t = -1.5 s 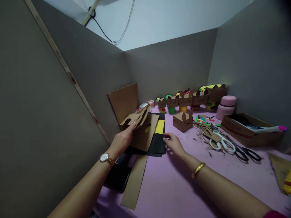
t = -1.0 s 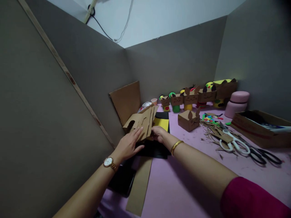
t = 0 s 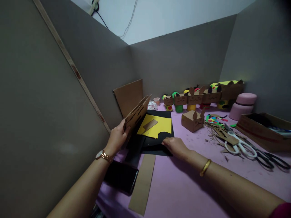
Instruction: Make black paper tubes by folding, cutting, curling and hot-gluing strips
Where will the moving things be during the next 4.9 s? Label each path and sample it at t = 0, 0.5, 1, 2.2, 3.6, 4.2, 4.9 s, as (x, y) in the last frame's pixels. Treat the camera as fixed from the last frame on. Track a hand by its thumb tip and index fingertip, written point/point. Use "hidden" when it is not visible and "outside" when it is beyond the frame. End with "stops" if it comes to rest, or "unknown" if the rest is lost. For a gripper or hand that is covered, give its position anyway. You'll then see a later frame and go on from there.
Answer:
stack of brown cardboard cutouts: (137, 113) (142, 118) (143, 125) (144, 116) (144, 118) (143, 120) (142, 125)
black paper sheets: (155, 151) (155, 151) (155, 151) (152, 140) (162, 140) (199, 182) (206, 178)
yellow paper sheet: (155, 127) (156, 124) (164, 122) (163, 111) (162, 115) (163, 115) (163, 117)
left hand: (129, 127)/(128, 118) (139, 135)/(139, 121) (148, 147)/(162, 143) (141, 133)/(145, 120) (142, 135)/(148, 123) (142, 135)/(148, 124) (145, 137)/(150, 127)
right hand: (163, 144)/(165, 149) (159, 131)/(160, 135) (157, 130)/(159, 132) (158, 139)/(157, 140) (189, 154)/(182, 152) (217, 189)/(212, 183) (172, 158)/(171, 153)

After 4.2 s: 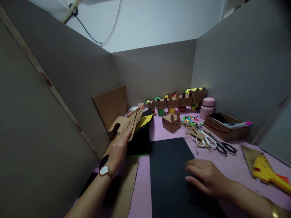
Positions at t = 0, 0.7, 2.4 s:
stack of brown cardboard cutouts: (125, 127) (125, 132) (128, 135)
black paper sheets: (177, 179) (184, 175) (182, 178)
yellow paper sheet: (145, 121) (145, 123) (153, 126)
left hand: (125, 142)/(130, 130) (128, 144)/(133, 133) (133, 158)/(138, 146)
right hand: (189, 181)/(187, 177) (154, 162)/(154, 157) (231, 195)/(225, 184)

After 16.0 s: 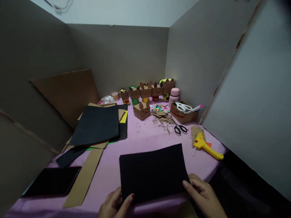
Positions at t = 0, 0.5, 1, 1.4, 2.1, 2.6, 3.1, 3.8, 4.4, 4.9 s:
black paper sheets: (154, 173) (155, 174) (154, 171) (154, 169) (161, 193) outside outside outside (165, 217) (156, 203)
right hand: (184, 183)/(188, 195) (185, 181)/(182, 167) (168, 186)/(164, 169) (167, 187)/(165, 170) (179, 177)/(174, 165) (173, 195)/(175, 199) (174, 188)/(182, 201) (196, 183)/(200, 187) (196, 182)/(200, 184) (189, 175)/(191, 182)

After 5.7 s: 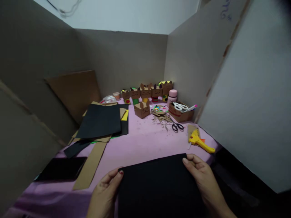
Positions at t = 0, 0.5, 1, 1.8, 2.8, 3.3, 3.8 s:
black paper sheets: (157, 188) (160, 187) (157, 183) (149, 177) (151, 176) (151, 185) (151, 186)
left hand: (127, 175)/(122, 169) (126, 171)/(125, 167) (124, 170)/(124, 166) (121, 170)/(117, 163) (124, 168)/(116, 162) (119, 169)/(116, 162) (120, 168)/(115, 164)
right hand: (182, 159)/(183, 161) (181, 159)/(184, 158) (179, 156)/(181, 155) (177, 151)/(179, 155) (179, 150)/(176, 146) (177, 155)/(177, 150) (175, 153)/(176, 150)

